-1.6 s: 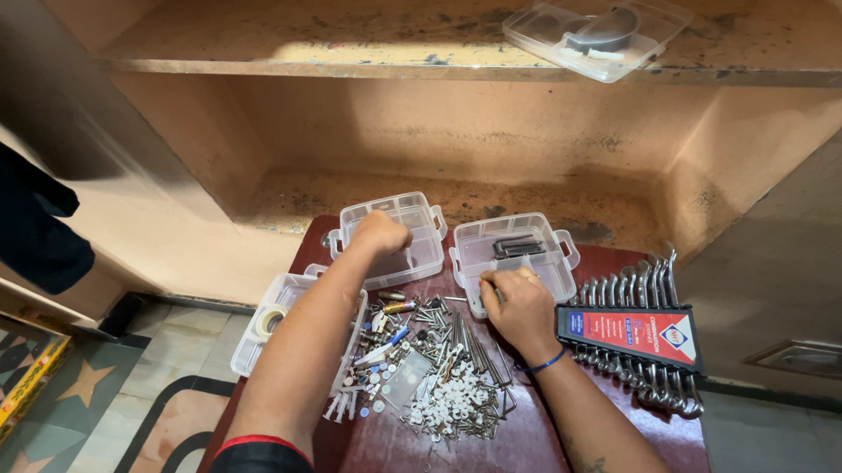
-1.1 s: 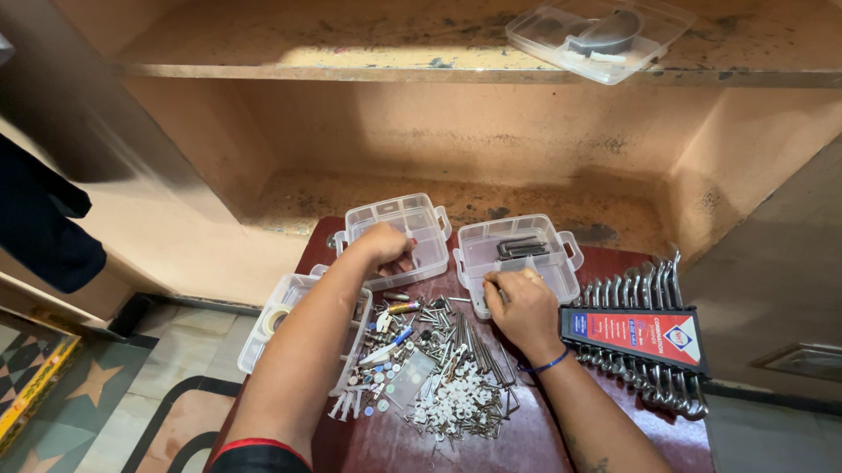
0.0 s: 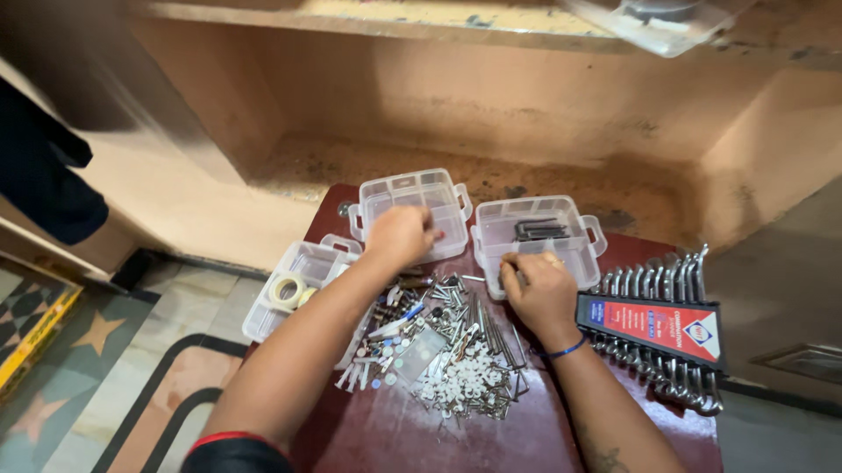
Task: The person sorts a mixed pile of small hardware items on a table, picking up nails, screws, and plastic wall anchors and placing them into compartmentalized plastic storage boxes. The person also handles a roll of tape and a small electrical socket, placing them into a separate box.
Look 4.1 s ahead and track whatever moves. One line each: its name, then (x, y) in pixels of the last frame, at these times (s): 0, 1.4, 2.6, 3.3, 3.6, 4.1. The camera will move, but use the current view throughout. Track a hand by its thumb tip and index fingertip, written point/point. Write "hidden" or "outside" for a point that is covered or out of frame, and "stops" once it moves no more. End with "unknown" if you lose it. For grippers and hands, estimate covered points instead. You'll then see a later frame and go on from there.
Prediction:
clear plastic divider: (421, 353) (389, 257) (393, 235) stops
left hand: (440, 239)/(425, 235) (389, 262)/(395, 253) (385, 229)/(394, 224) (386, 225)/(394, 222) (389, 229)/(397, 225) (390, 229)/(401, 226)

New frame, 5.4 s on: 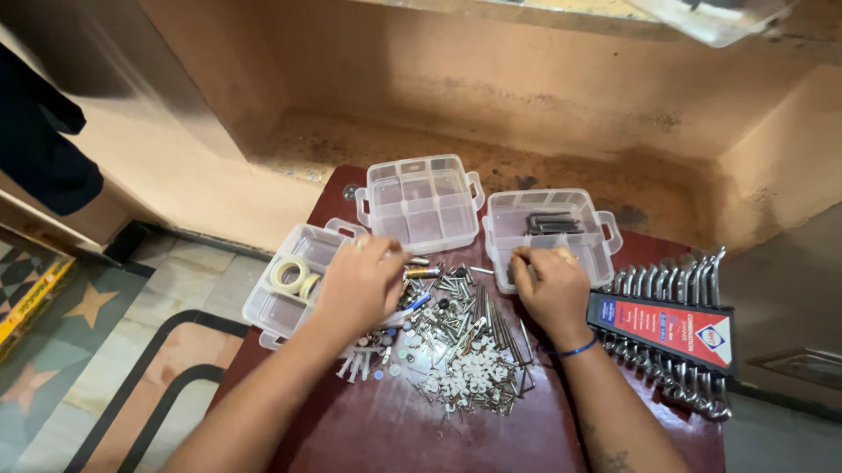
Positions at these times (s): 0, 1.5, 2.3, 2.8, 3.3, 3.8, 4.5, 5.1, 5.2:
white rectangular electrical switch: hidden (442, 319) (540, 350) (538, 361) (555, 357) (557, 358) (573, 350) (585, 347) (583, 342)
left hand: (397, 276)/(404, 259) (341, 372)/(346, 353) (352, 373)/(357, 360) (349, 370)/(350, 364) (349, 369)/(351, 363) (351, 371)/(353, 365) (312, 361)/(302, 338) (259, 332)/(223, 302) (256, 334)/(221, 303)
right hand: (515, 260)/(517, 254) (435, 331)/(431, 306) (539, 362)/(539, 337) (550, 354)/(539, 346) (558, 364)/(557, 339) (570, 360)/(560, 344) (572, 361)/(574, 335) (593, 349)/(589, 335) (587, 347)/(585, 330)

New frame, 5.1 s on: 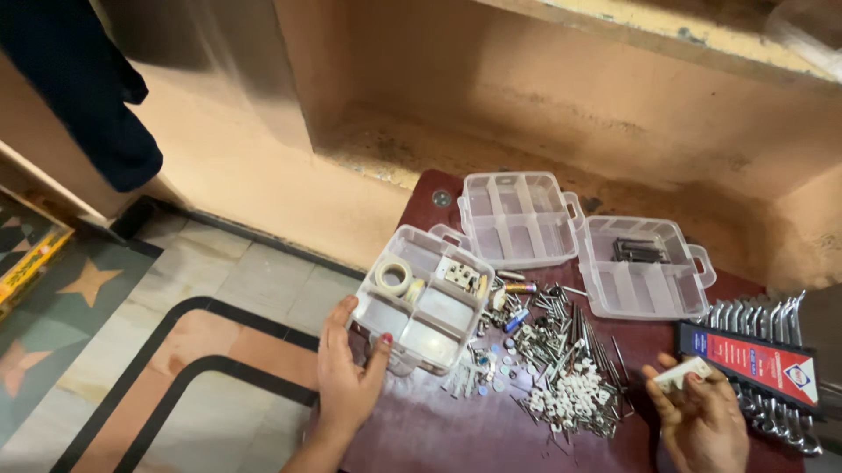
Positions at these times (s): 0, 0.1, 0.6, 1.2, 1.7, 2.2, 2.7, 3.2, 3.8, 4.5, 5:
white rectangular electrical switch: (682, 374) (683, 370) (469, 271) (432, 264) (407, 259) stops
small white plastic piece: (497, 300) (497, 300) hidden hidden hidden hidden hidden (492, 272) hidden hidden (403, 245)
right hand: (695, 378)/(689, 363) (694, 376)/(689, 358) (472, 290)/(469, 263) (412, 260)/(409, 250) (436, 256)/(428, 245) (493, 317)/(495, 292) (487, 316)/(500, 302) (489, 281)/(497, 266) (408, 251)/(405, 242) (408, 246)/(409, 245) (425, 240)/(414, 231)

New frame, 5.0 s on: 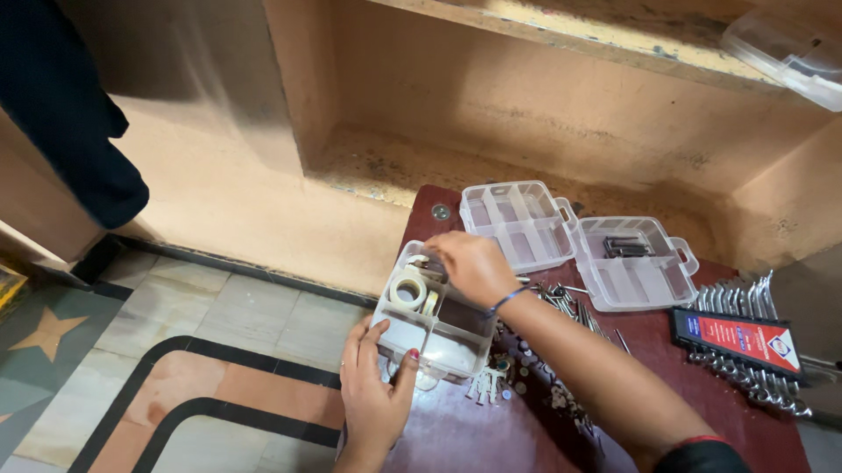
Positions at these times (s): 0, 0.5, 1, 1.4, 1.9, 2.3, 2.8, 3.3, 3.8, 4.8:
blue battery: hidden hidden (528, 329) (528, 329) (528, 329) (555, 316) (590, 300) hidden hidden hidden
left hand: (411, 353)/(383, 323) (411, 352)/(384, 322) (444, 382)/(407, 340) stops
right hand: (441, 254)/(429, 246) (534, 307)/(530, 284) (612, 343)/(616, 319) (624, 347)/(629, 326) (542, 341)/(552, 314) (523, 340)/(535, 312) (609, 285)/(580, 298) (528, 295)/(523, 282) (526, 299)/(510, 290) (460, 322)/(442, 308)

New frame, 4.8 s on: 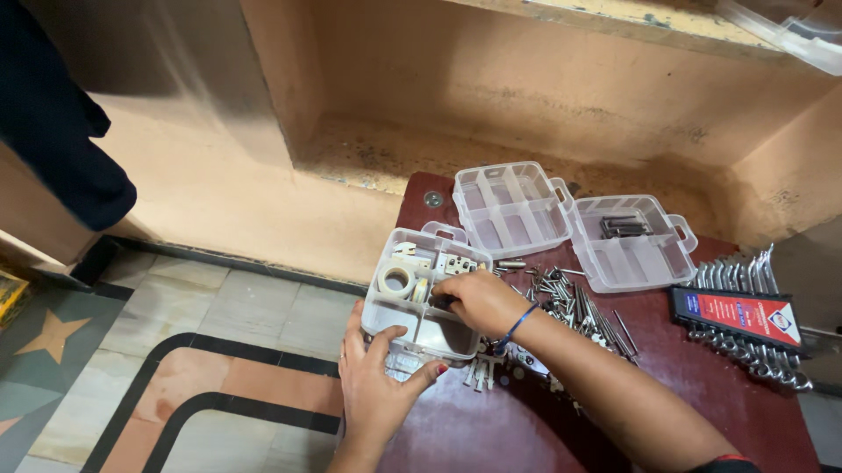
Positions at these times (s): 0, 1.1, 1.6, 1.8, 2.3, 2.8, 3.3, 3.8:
right hand: (455, 307)/(437, 294) (463, 305)/(456, 295) (504, 260)/(506, 259) (519, 267)/(520, 265) (520, 279)/(523, 269) (455, 298)/(458, 293) (457, 301)/(452, 299) (636, 330)/(629, 307)

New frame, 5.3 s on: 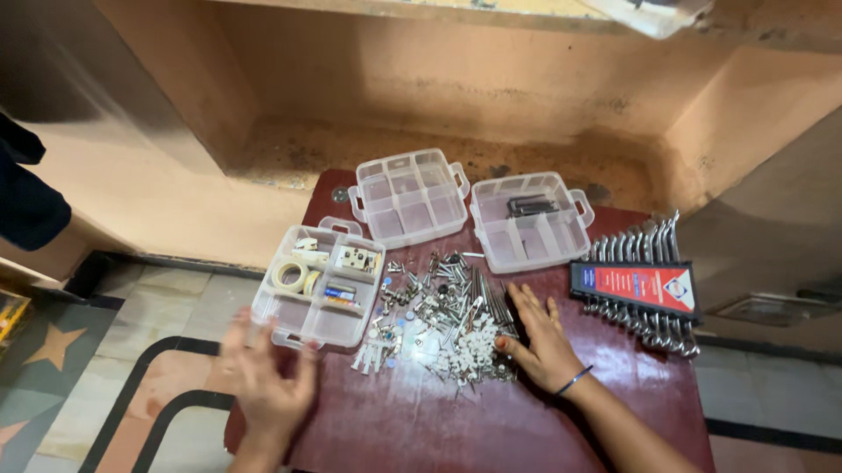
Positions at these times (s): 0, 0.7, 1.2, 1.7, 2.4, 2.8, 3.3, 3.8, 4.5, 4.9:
small black knob: hidden hidden hidden hidden hidden (509, 326) (514, 344) (517, 348) (516, 343) (479, 320)
left hand: (317, 341)/(278, 316) (450, 291)/(442, 260) (451, 300)/(447, 295) (467, 291)/(463, 280) (468, 266)/(462, 257) (503, 326)/(501, 309) (519, 360)/(508, 339) (523, 366)/(510, 345) (526, 359)/(515, 344) (483, 332)/(469, 316)
right hand: (496, 340)/(513, 284) (566, 304)/(541, 270) (559, 300)/(536, 274) (558, 303)/(534, 277) (548, 306)/(531, 281) (519, 349)/(523, 320) (522, 351)/(527, 335) (523, 353)/(529, 334) (527, 357)/(533, 334) (525, 343)/(534, 312)

